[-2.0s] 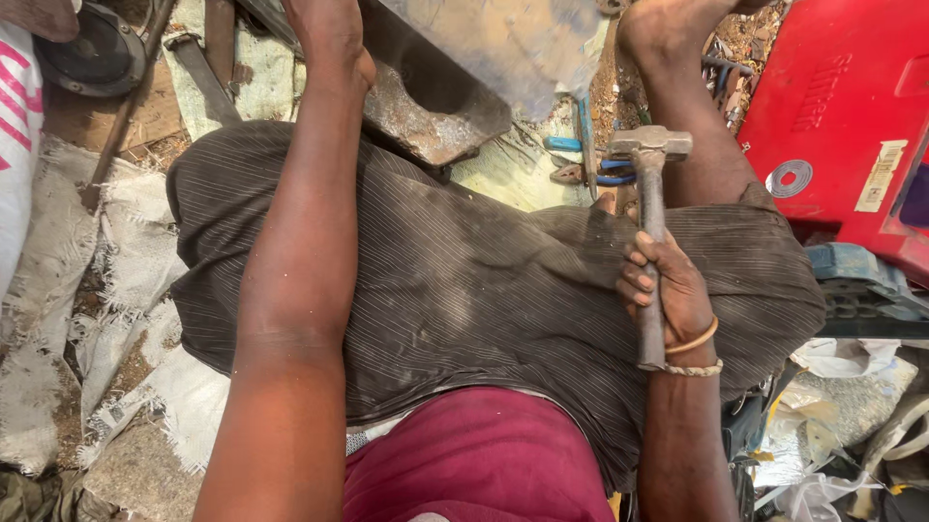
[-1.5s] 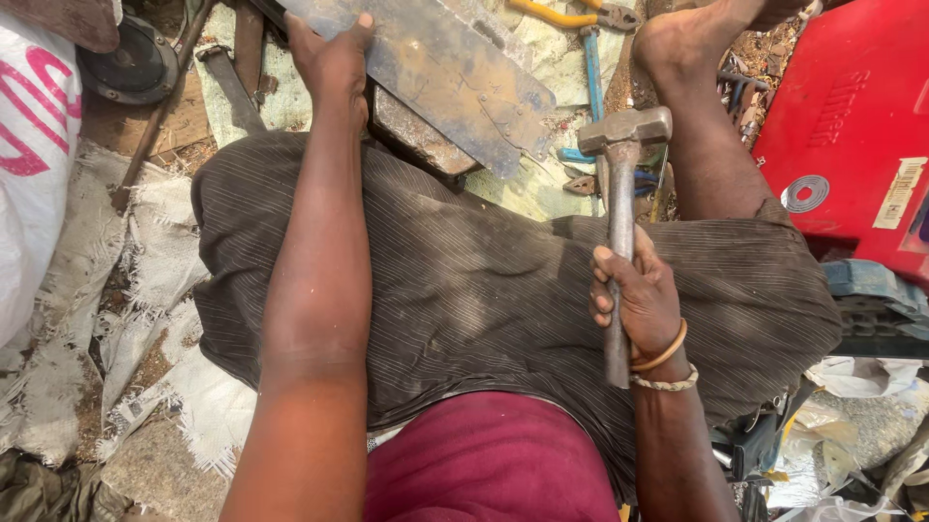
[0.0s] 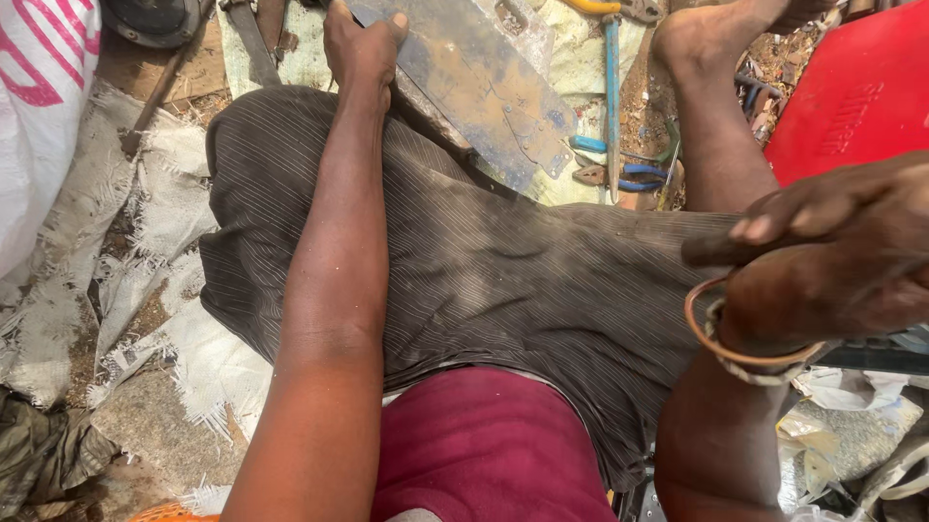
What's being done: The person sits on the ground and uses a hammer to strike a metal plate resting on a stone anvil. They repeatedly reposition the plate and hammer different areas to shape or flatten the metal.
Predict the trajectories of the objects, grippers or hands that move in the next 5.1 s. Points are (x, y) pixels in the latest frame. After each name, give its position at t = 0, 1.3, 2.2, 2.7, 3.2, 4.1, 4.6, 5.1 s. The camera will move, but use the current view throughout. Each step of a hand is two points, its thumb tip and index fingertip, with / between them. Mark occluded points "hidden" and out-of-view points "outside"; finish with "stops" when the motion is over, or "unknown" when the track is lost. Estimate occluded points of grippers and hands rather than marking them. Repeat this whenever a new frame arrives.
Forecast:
steel hammer: (813, 229) (580, 128) (593, 178) (847, 264) (759, 115) (560, 154) (782, 163) (589, 196)
rusty gray metal plate: (464, 70) (466, 75) (455, 53) (453, 65) (456, 63) (464, 71) (466, 72) (445, 70)
left hand: (399, 28)/(364, 8) (390, 23)/outside (408, 41)/(379, 27) (418, 45)/(353, 14) (412, 41)/(346, 17) (415, 31)/(375, 14) (420, 35)/(379, 10) (371, 18)/(356, 13)
right hand: (775, 180)/(741, 174) (580, 197)/(570, 215) (576, 217)/(565, 246) (809, 251)/(762, 244) (683, 206)/(677, 223) (575, 204)/(580, 221) (616, 207)/(623, 207) (575, 230)/(571, 257)

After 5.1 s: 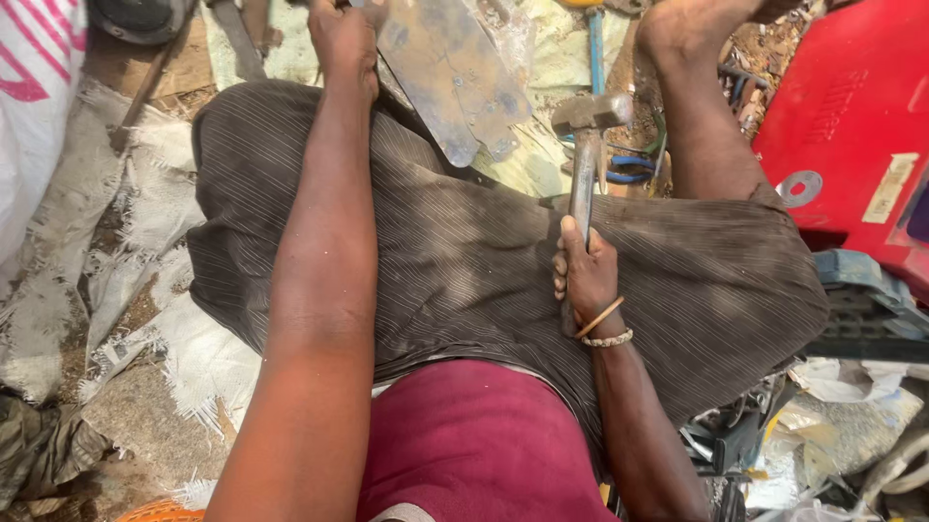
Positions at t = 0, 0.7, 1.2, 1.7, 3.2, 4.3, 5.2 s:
steel hammer: (584, 186) (743, 182) (824, 217) (823, 254) (540, 233) (532, 195) (532, 195)
rusty gray metal plate: (443, 61) (469, 64) (460, 68) (459, 76) (461, 41) outside outside
left hand: (368, 7)/(354, 2) (401, 5)/(378, 20) (397, 13)/(362, 7) (394, 19)/(355, 8) outside outside outside
right hand: (569, 219)/(566, 247) (609, 213)/(606, 210) (700, 203)/(689, 207) (812, 230)/(738, 217) (520, 263)/(523, 260) (487, 84)/(508, 20) (480, 83)/(513, 17)

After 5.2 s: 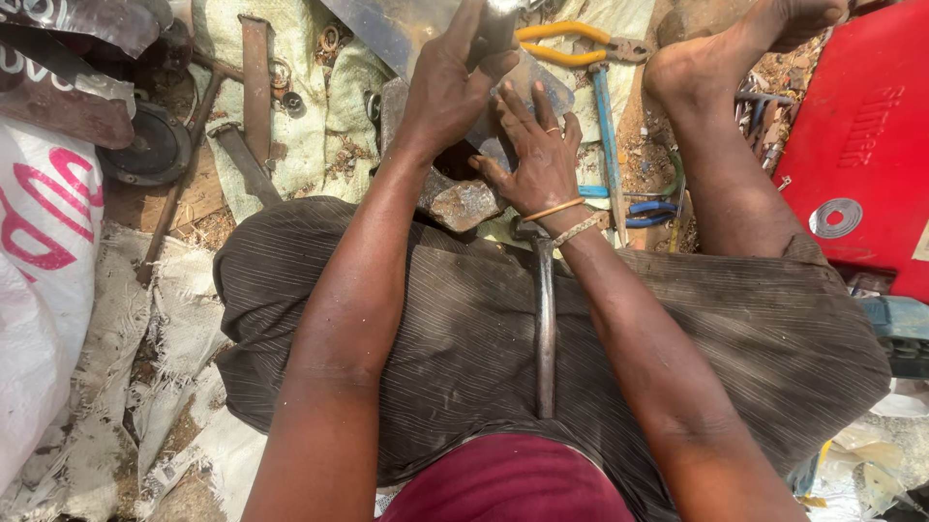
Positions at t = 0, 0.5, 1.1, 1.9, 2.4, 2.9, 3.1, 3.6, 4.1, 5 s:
steel hammer: (544, 302) (544, 302) (544, 302) (543, 298) (806, 222) hidden (851, 161) (698, 131) (656, 122) (563, 322)
rusty gray metal plate: (428, 36) (416, 41) (406, 51) (462, 62) stops
steel punch: (493, 32) (498, 43) (496, 49) (488, 39) (508, 45) (529, 38) (534, 55) (528, 55) (504, 25) (474, 29)
left hand: (507, 62)/outside (513, 69)/(499, 2) (507, 61)/(511, 19) (506, 55)/(500, 28) (528, 70)/(521, 34) (534, 70)/(528, 61) (539, 78)/(538, 57) (532, 79)/(528, 56) (519, 59)/(513, 48) (501, 46)/(484, 19)
right hand: (472, 170)/(496, 101) (471, 170)/(509, 84) (467, 177)/(497, 106) (527, 300)/(538, 280) (735, 240)/(779, 190) outside (699, 80)/outside (645, 85)/(678, 29) (590, 142)/(615, 87) (543, 296)/(532, 292)

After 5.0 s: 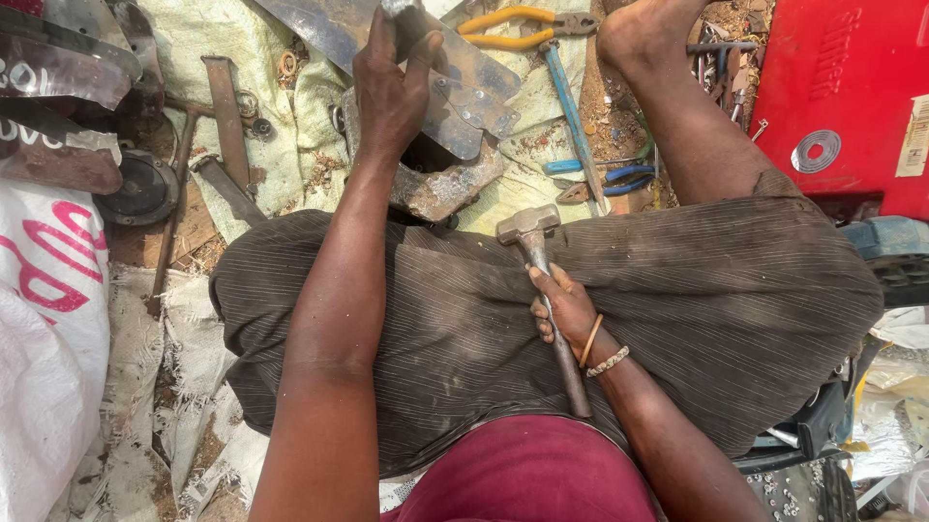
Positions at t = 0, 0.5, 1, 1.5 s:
steel hammer: (547, 290) (661, 171) (621, 85) (561, 288)
steel punch: (406, 29) (429, 40) (373, 3) (290, 72)
left hand: (434, 40)/(414, 18) (465, 63)/(434, 45) (404, 20)/(403, 14) (334, 44)/(302, 49)
right hand: (532, 271)/(523, 270) (628, 216)/(631, 178) (592, 136)/(594, 106) (548, 260)/(535, 263)

